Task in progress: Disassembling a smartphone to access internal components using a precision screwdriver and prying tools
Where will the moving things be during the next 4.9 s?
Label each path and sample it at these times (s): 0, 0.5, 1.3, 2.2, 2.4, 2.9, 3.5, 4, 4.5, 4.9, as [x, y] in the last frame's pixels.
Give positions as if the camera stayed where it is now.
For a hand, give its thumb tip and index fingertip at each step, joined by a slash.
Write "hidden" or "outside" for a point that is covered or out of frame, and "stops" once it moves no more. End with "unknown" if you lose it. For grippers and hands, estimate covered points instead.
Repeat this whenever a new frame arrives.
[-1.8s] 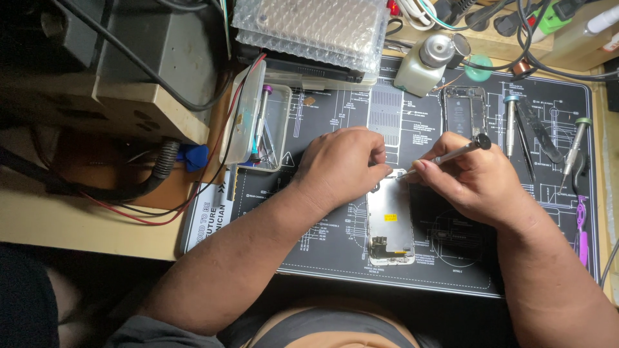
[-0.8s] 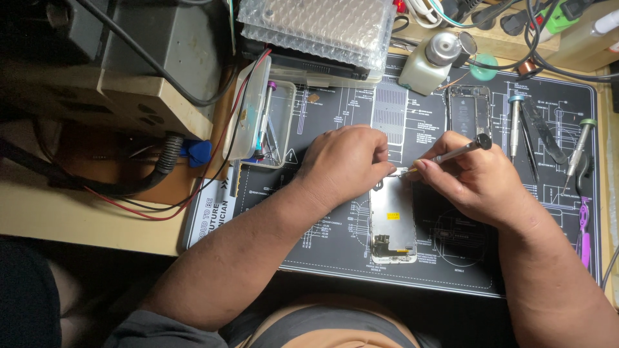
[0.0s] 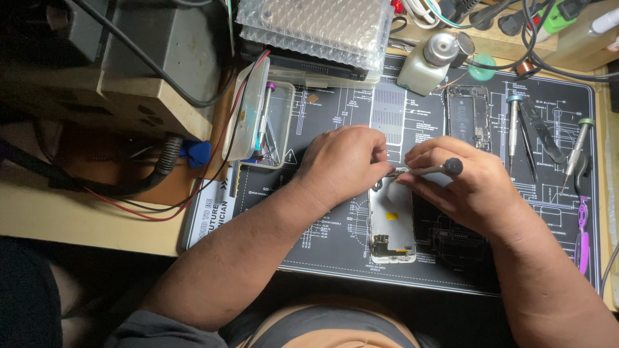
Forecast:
silver precision screwdriver with black cap: [426, 170] [416, 165] [421, 168] [422, 168] [425, 168] [424, 164] [425, 166] [425, 167] [491, 126] [437, 121]
left hand: [386, 164]/[377, 166] [383, 163]/[379, 166] [386, 164]/[378, 165] [388, 165]/[378, 165] [389, 165]/[379, 165] [388, 165]/[379, 165] [389, 166]/[379, 165] [389, 164]/[378, 166] [368, 116]/[371, 119] [364, 123]/[369, 124]
right hand: [402, 182]/[416, 173] [413, 179]/[427, 137] [420, 170]/[433, 154] [431, 166]/[431, 146] [419, 171]/[432, 149] [436, 161]/[435, 137] [424, 161]/[432, 142] [419, 169]/[427, 145] [466, 123]/[474, 119] [405, 123]/[413, 116]

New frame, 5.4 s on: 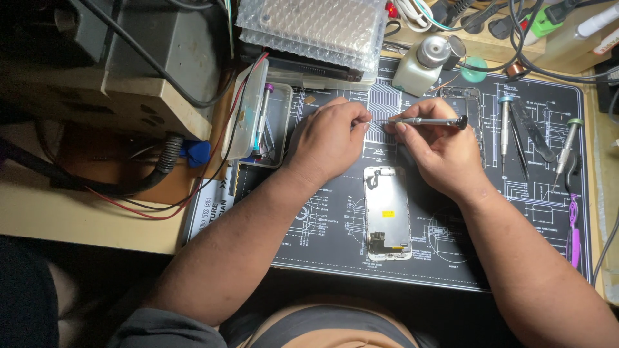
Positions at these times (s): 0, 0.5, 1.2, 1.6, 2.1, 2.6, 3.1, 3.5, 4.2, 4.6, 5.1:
silver precision screwdriver with black cap: [426, 122] [422, 136] [436, 139] [438, 138] [436, 138] [439, 138] [439, 140] [437, 140] [449, 159] [424, 166] [418, 165]
left hand: [360, 126]/[366, 124] [367, 134]/[369, 124] [369, 132]/[372, 131] [372, 131]/[377, 130] [374, 133]/[377, 134] [373, 129]/[379, 133] [373, 131]/[379, 135] [371, 131]/[379, 136] [372, 142]/[367, 145] [365, 181]/[363, 166] [364, 180]/[363, 167]
right hand: [398, 124]/[403, 119] [398, 135]/[404, 127] [406, 138]/[416, 132] [405, 139]/[415, 133] [402, 138]/[411, 134] [408, 138]/[416, 133] [407, 140]/[414, 135] [406, 140]/[413, 135] [422, 167]/[426, 161] [401, 174]/[399, 165] [399, 173]/[395, 165]

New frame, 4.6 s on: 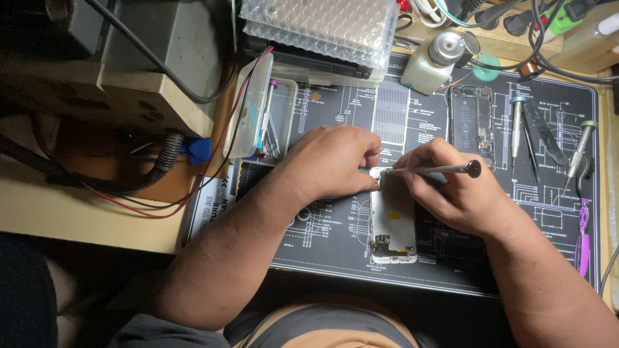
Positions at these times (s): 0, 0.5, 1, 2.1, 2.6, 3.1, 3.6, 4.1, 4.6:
silver precision screwdriver with black cap: [433, 169] [428, 167] [417, 162] [412, 157] [413, 156] [409, 157] [411, 154] [445, 147] [471, 125]
left hand: [372, 182]/[370, 168] [370, 182]/[369, 168] [367, 180]/[370, 168] [368, 180]/[371, 169] [374, 184]/[371, 167] [366, 178]/[369, 168] [367, 178]/[370, 168] [375, 185]/[371, 167] [378, 132]/[375, 130]
right hand: [410, 177]/[407, 167] [407, 176]/[403, 166] [394, 172]/[403, 163] [421, 151]/[433, 125] [411, 150]/[429, 130] [407, 165]/[426, 127] [414, 155]/[432, 124] [428, 158]/[520, 103] [460, 132]/[463, 122]

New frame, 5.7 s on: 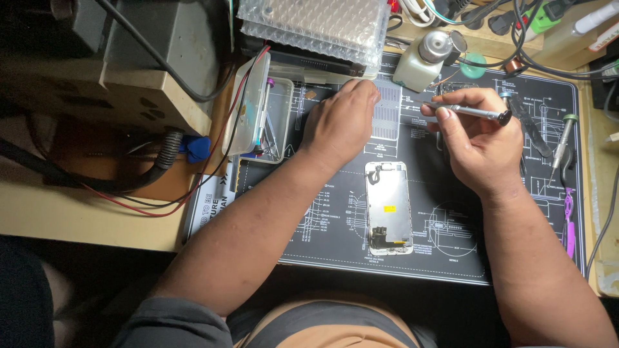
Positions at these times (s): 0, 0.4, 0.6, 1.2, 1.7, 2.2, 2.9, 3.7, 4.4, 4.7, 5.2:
silver precision screwdriver with black cap: [464, 110] [460, 111] [439, 110] [458, 121] [454, 128] [454, 129] [466, 126] [540, 118] hidden hidden hidden
silver precision screwdriver with blue cap: [506, 97] [506, 97] [506, 97] [506, 97] [506, 97] [506, 97] [506, 97] [506, 97] [538, 102] [534, 106] outside
left hand: [375, 97]/[370, 103] [365, 104]/[376, 99] [370, 111]/[384, 109] [385, 118]/[383, 105] [393, 123]/[390, 115] [388, 118]/[390, 120] [389, 119]/[388, 121] [387, 110]/[391, 107] [388, 116]/[389, 112] stops
right hand: [441, 110]/[445, 105] [446, 110]/[440, 100] [425, 110]/[423, 98] [442, 123]/[436, 111] [440, 131]/[430, 118] [440, 130]/[430, 119] [450, 130]/[441, 115] [526, 132]/[541, 134] [500, 125]/[514, 129] [514, 125]/[513, 130] [567, 89]/[579, 90]

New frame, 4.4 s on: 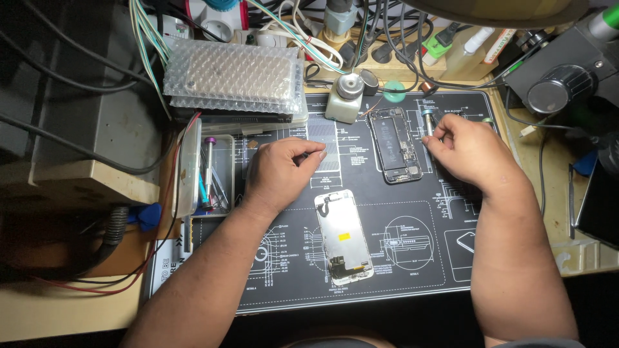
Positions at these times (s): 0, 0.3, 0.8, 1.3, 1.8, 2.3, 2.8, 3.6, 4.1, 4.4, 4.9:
silver precision screwdriver with blue cap: [429, 128] [428, 130] [460, 103] [409, 135] [374, 150] [374, 152] [374, 154] [380, 148] [359, 151] [409, 130] [429, 146]
left hand: [322, 154]/[323, 149] [322, 156]/[323, 153] [324, 157]/[324, 152] [326, 162]/[334, 155] [328, 162]/[336, 157] [327, 163]/[336, 158] [327, 161]/[336, 157] [311, 151]/[319, 143] [323, 148]/[327, 146] [321, 146]/[320, 140] [350, 204]/[357, 197]
right hand: [427, 141]/[441, 142] [438, 140]/[441, 143] [458, 109]/[469, 107] [386, 145]/[386, 136] [354, 159]/[354, 151] [354, 160]/[354, 152] [351, 161]/[351, 155] [360, 157]/[360, 147] [338, 153]/[335, 143] [392, 137]/[386, 136] [428, 159]/[444, 159]

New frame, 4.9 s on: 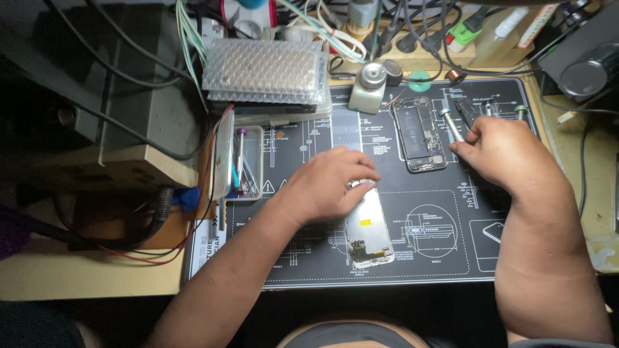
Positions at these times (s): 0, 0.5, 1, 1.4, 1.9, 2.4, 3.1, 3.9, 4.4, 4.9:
left hand: [370, 186]/[378, 181] [371, 195]/[380, 182] [354, 182]/[376, 145] [348, 175]/[371, 147] [347, 174]/[370, 158] [344, 171]/[368, 157] [327, 150]/[344, 134] [313, 142]/[321, 135] [319, 140]/[326, 137] [315, 133]/[326, 125]
right hand: [454, 147]/[471, 147] [393, 260]/[381, 250] [391, 276]/[384, 258] [402, 283]/[384, 264] [408, 283]/[399, 262] [415, 266]/[409, 254] [409, 262]/[409, 272] [367, 138]/[374, 135] [375, 141]/[378, 136] [389, 145]/[372, 132]

